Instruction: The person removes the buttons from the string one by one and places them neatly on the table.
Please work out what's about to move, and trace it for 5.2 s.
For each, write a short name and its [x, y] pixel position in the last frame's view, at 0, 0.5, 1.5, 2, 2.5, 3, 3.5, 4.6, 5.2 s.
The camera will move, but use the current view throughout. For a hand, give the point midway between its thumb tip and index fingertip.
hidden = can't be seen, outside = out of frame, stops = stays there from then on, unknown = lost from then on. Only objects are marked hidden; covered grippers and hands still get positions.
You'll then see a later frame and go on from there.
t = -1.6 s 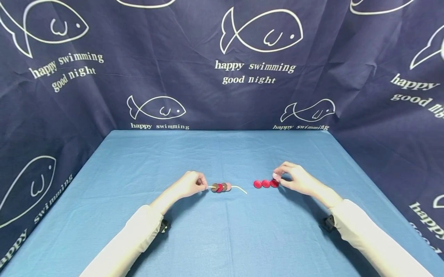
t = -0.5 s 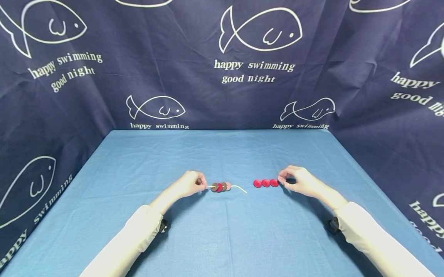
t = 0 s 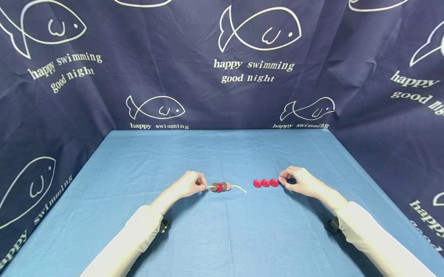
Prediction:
right hand: [287, 182] [286, 182] [284, 181] [285, 181] [284, 182] [282, 179] [278, 176] [268, 177] [264, 178]

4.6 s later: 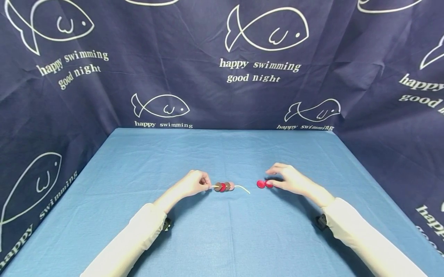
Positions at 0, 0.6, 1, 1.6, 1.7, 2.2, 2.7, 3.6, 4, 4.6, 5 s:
right hand: [272, 178] [268, 179] [263, 179] [255, 180] [253, 180] [247, 180] [242, 181] [235, 183] [233, 187] stops

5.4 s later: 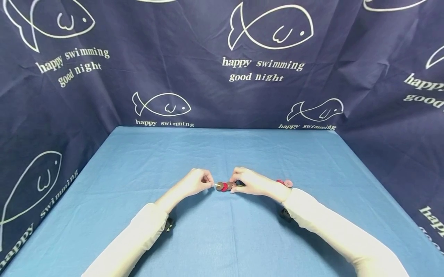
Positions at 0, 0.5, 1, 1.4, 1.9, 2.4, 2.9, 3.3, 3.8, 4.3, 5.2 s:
pink button: [234, 185] [234, 185] [235, 184] [238, 184] [240, 183] [243, 184] [245, 183] [247, 183] [249, 183] [250, 183] [253, 182]
right hand: [235, 190] [236, 187] [238, 187] [241, 187] [243, 186] [246, 186] [248, 186] [249, 185] [252, 185] [254, 185] [256, 185]

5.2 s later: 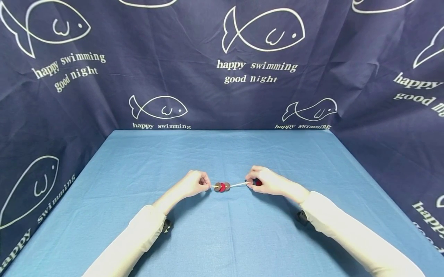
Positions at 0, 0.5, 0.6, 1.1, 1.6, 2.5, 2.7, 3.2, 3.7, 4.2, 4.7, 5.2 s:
pink button: [249, 182] [251, 182] [250, 182] [252, 182] [253, 181] [256, 180] [255, 180] [257, 180] [258, 179] [260, 180] [263, 179] [266, 178]
right hand: [252, 184] [253, 184] [253, 184] [255, 184] [256, 184] [259, 181] [259, 181] [260, 182] [261, 181] [263, 181] [266, 180] [268, 180]

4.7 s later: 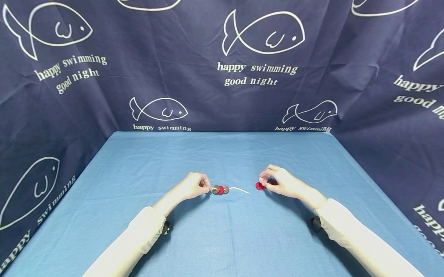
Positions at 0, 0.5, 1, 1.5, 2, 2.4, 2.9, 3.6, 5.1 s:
pink button: [263, 181] [265, 180] [268, 180] [271, 180] [273, 179] [275, 179] [278, 180] [281, 181] [290, 183]
right hand: [266, 182] [268, 182] [270, 181] [274, 181] [276, 180] [279, 179] [282, 181] [286, 181] [294, 184]

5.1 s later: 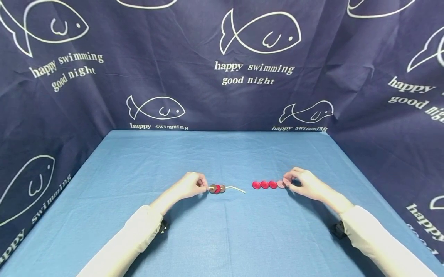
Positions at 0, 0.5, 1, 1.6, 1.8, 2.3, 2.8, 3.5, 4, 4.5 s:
right hand: [291, 183] [292, 183] [294, 184] [293, 185] [292, 185] [292, 185] [291, 183] [293, 180] [284, 180] [278, 181]

